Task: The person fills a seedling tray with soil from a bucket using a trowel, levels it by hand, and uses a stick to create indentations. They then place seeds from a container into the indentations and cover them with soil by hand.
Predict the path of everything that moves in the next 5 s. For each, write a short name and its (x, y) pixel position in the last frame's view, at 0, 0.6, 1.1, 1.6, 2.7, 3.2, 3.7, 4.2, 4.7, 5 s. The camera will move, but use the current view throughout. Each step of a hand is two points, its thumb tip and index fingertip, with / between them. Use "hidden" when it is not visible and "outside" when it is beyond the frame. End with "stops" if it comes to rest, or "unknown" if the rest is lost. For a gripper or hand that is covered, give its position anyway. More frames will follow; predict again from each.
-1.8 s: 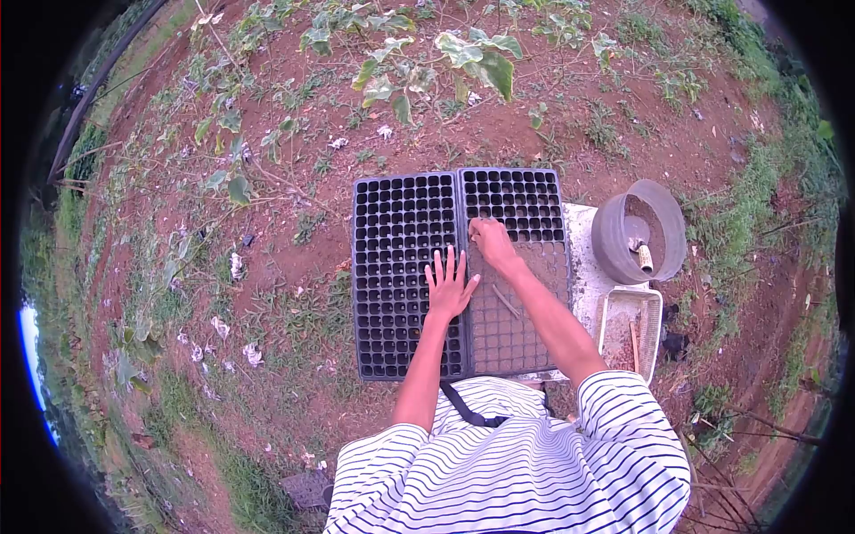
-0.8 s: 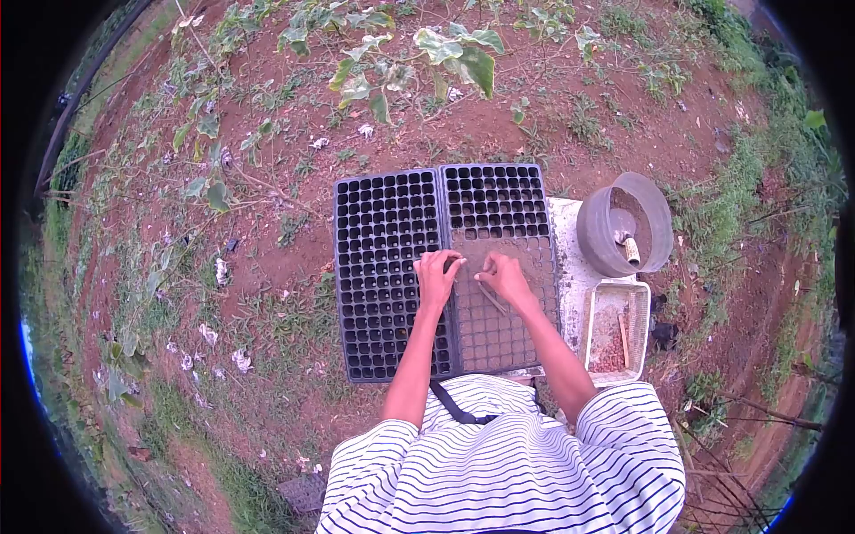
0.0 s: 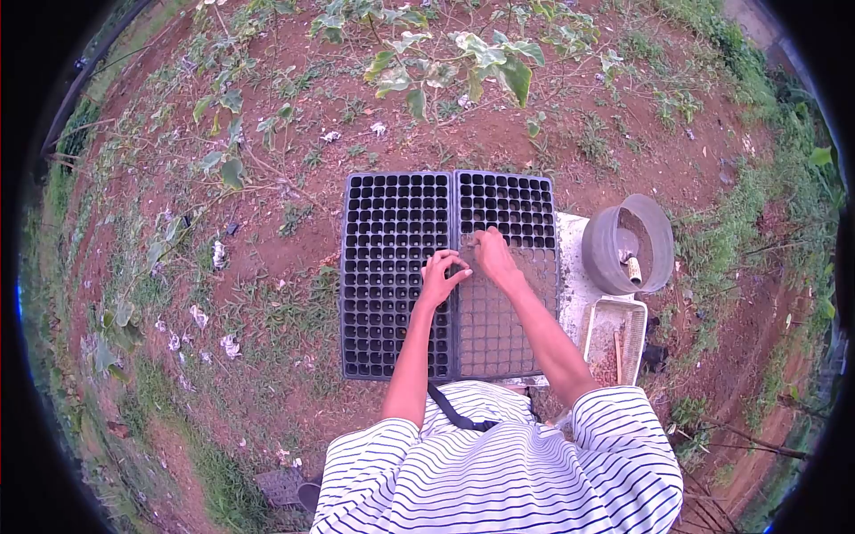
short gray-brown stick: (474, 239) (475, 237) (474, 239) (485, 253) (486, 292) (485, 299) (485, 299) (482, 296) (516, 265) (508, 265)
left hand: (470, 274)/(464, 267) (471, 275)/(463, 267) (471, 275)/(463, 267) (469, 272)/(462, 265) (468, 251)/(466, 239) (466, 265)/(447, 240) (468, 266)/(450, 240) (469, 266)/(461, 241) (473, 263)/(465, 242) (476, 277)/(466, 255)
right hand: (478, 245)/(476, 240) (486, 241)/(484, 236) (484, 242)/(482, 237) (492, 259)/(492, 253) (492, 281)/(492, 276) (470, 241)/(473, 239) (468, 238)/(470, 238) (489, 296)/(489, 287) (521, 272)/(525, 270) (510, 271)/(513, 270)

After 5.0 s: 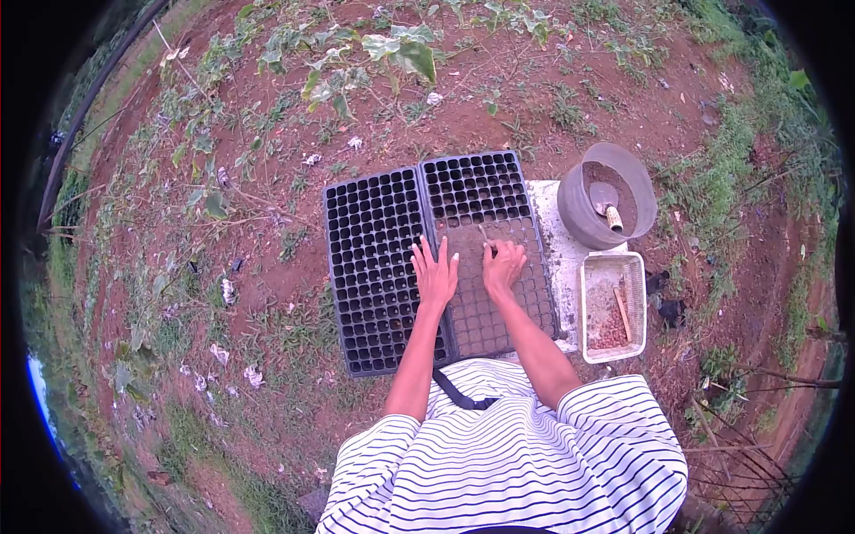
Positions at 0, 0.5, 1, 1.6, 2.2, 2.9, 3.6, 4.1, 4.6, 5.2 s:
short gray-brown stick: (486, 240) (472, 242) (459, 243) (447, 223) (452, 261) (454, 261) (463, 255) (453, 260) (450, 262) (445, 232)
left hand: (455, 257)/(442, 238) (451, 261)/(433, 241) (449, 253)/(437, 232) (440, 241)/(431, 221) (428, 242)/(425, 222) unknown
right hand: (487, 245)/(491, 244) (472, 245)/(475, 246) (457, 241)/(461, 241) (450, 228)/(453, 227) (461, 264)/(457, 259) (460, 263)/(460, 258) (467, 259)/(469, 255) (457, 262)/(458, 258) (454, 262)/(455, 259) (447, 232)/(452, 232)

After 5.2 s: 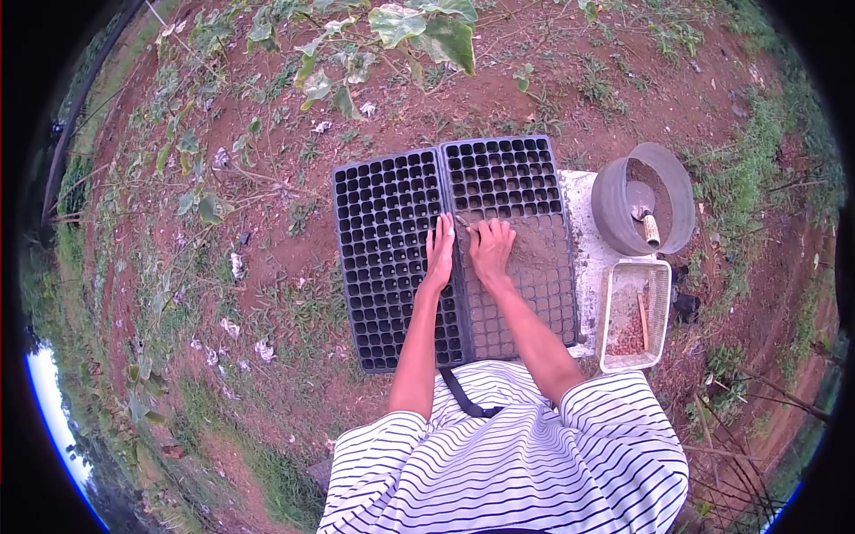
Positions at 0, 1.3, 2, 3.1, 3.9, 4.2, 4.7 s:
short gray-brown stick: (468, 227) (492, 271) (482, 196) (482, 213) (479, 216) (504, 211) (486, 220)
right hand: (471, 229)/(476, 229) (495, 271)/(497, 268) (485, 199)/(491, 196) (486, 211)/(494, 210) (480, 216)/(489, 213) (509, 215)/(513, 212) (496, 223)/(495, 220)

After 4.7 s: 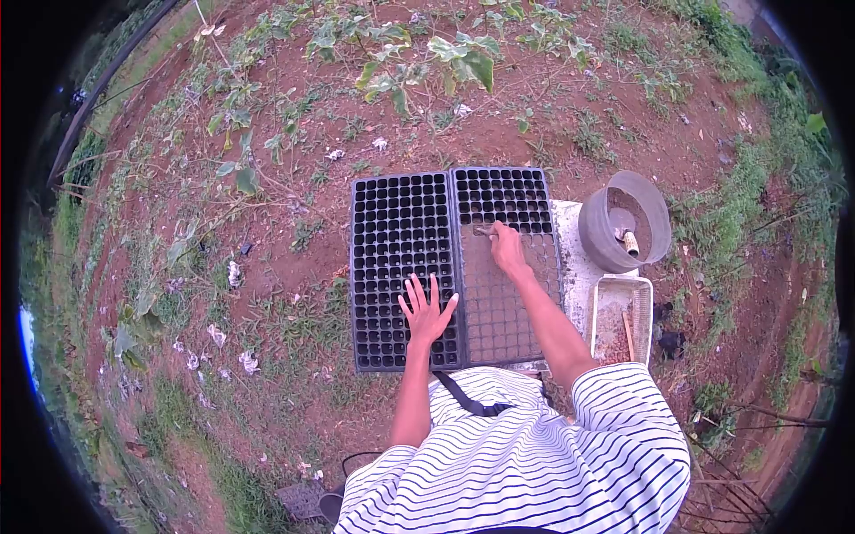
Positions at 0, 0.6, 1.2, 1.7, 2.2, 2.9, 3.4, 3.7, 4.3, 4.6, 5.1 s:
short gray-brown stick: (486, 232) (488, 284) (489, 295) stops
right hand: (495, 236)/(494, 232) (495, 288)/(495, 283) (606, 348)/(609, 341) (606, 352)/(609, 347) (626, 353)/(631, 357) (622, 354)/(624, 357) (613, 356)/(617, 358) (606, 316)/(609, 318) (506, 316)/(509, 312) (504, 317)/(507, 312) (504, 313)/(502, 313)

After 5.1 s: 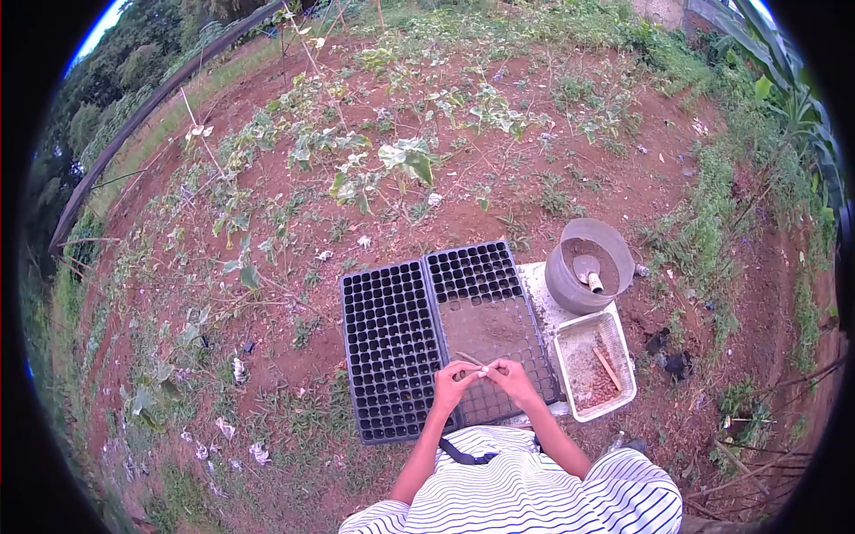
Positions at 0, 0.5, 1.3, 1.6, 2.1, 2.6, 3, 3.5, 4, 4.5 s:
left hand: (480, 374)/(479, 366) (479, 370)/(475, 370) (480, 372)/(478, 365) (480, 373)/(479, 368) (489, 371)/(489, 364) (473, 351)/(472, 354) (451, 328)/(439, 309) (457, 331)/(437, 311) (458, 331)/(438, 311) unknown
right hand: (484, 371)/(483, 372) (484, 372)/(481, 367) (489, 367)/(488, 368) (487, 370)/(486, 369) (494, 374)/(495, 367) (479, 355)/(480, 353) (461, 304)/(463, 301) (458, 304)/(458, 305) (460, 301)/(459, 300) (458, 311)/(455, 305)

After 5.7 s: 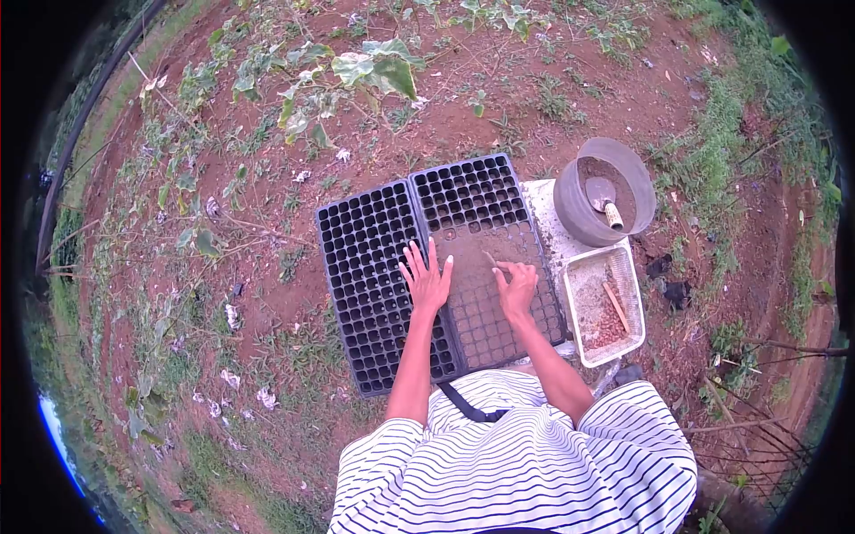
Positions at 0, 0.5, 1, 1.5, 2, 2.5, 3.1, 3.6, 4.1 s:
short gray-brown stick: (496, 266) (498, 251) (472, 250) (464, 241) (456, 246) (451, 219) (446, 226) (453, 235) (453, 232)
right hand: (496, 271)/(500, 265) (497, 254)/(501, 255) (474, 253)/(477, 253) (465, 244)/(470, 242) (462, 246)/(463, 245) (455, 221)/(458, 220) (454, 227)/(454, 225) (461, 235)/(461, 234) (460, 236)/(461, 233)

